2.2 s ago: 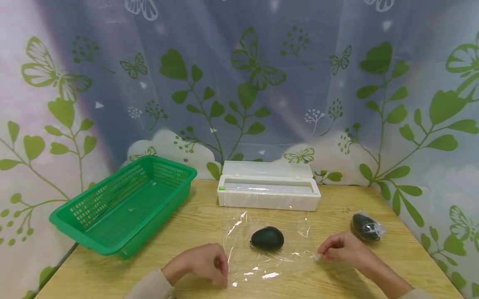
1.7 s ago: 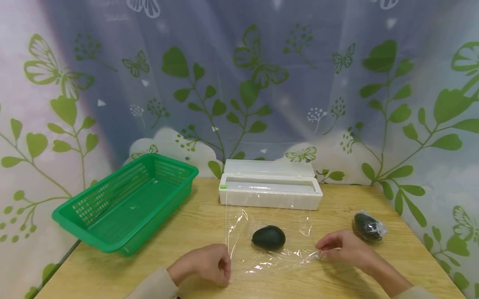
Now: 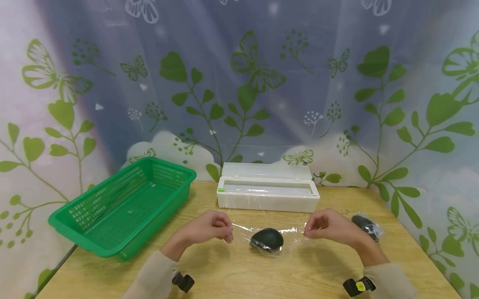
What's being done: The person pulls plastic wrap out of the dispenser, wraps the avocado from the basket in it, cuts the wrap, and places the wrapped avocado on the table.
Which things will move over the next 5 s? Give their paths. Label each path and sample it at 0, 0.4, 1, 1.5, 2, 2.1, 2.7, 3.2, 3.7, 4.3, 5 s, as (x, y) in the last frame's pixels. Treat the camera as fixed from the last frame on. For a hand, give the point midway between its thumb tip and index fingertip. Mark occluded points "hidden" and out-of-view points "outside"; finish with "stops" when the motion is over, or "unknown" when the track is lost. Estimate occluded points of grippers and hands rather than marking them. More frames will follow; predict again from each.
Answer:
dark green avocado: (267, 240) (267, 240) (267, 240) (267, 240) (266, 234) (266, 234) (265, 231) (266, 230) (265, 236) stops
left hand: (232, 228) (234, 226) (233, 220) (231, 218) (230, 212) (232, 211) (231, 214) (230, 222) (232, 221) stops
right hand: (303, 230) (303, 226) (306, 222) (303, 218) (305, 216) (305, 216) (302, 217) (303, 223) (303, 221) (297, 218) (269, 239)

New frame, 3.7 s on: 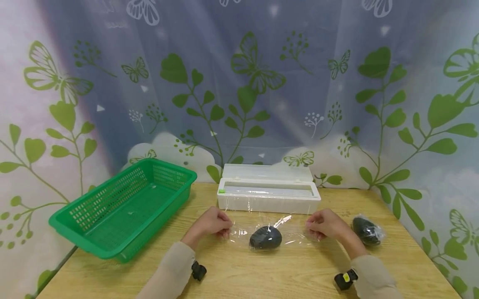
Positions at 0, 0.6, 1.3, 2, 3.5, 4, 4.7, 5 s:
left hand: (232, 222) (233, 222) (234, 219) (232, 214) (260, 228) stops
right hand: (304, 223) (298, 220) (270, 240) (272, 234) (271, 231) (272, 228) (273, 225) (273, 223)

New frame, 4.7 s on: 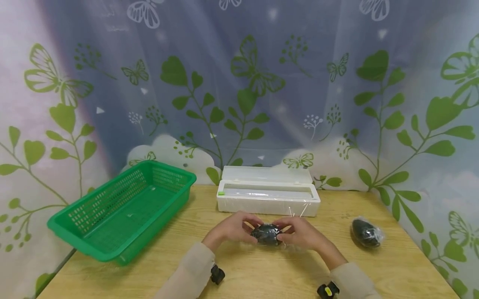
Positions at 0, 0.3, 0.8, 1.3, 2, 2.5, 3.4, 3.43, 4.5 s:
dark green avocado: (266, 234) (268, 234) (267, 232) (268, 230) (267, 227) (268, 225) (267, 220) stops
clear plastic wrap sheet: (267, 228) (268, 228) (267, 227) (268, 224) (267, 222) (268, 221) (267, 218) stops
left hand: (260, 230) (260, 227) (258, 224) (259, 224) (257, 216) (263, 218) (261, 215) stops
right hand: (273, 226) (273, 225) (271, 227) (271, 225) (270, 219) stops

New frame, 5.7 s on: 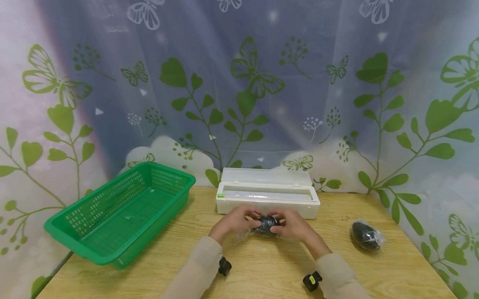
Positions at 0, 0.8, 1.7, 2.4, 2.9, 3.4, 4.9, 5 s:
dark green avocado: (266, 224) (266, 225) (266, 231) (266, 234) (266, 238) stops
clear plastic wrap sheet: (266, 220) (266, 221) (267, 225) stops
left hand: (261, 216) (262, 216) (263, 222) (262, 223) (263, 225) (263, 227) (223, 190) (223, 189)
right hand: (267, 218) (266, 219) (268, 226) (268, 227) (268, 228) (268, 229) (274, 220) (274, 220)

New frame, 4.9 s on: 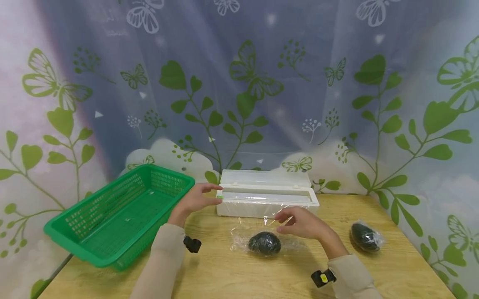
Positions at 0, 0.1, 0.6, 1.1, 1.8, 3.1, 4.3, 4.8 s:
right hand: (274, 221) (274, 221) (274, 222) (275, 222) (275, 222) (275, 221) (235, 202) (225, 202)

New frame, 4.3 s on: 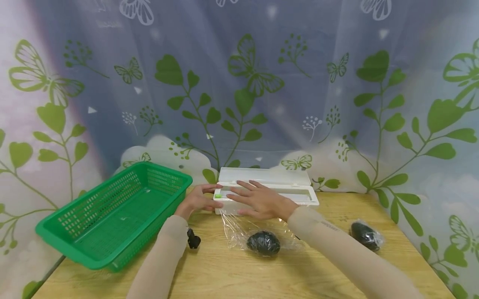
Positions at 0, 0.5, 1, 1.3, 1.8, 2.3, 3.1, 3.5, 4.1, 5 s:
right hand: (233, 201) (223, 201) unknown

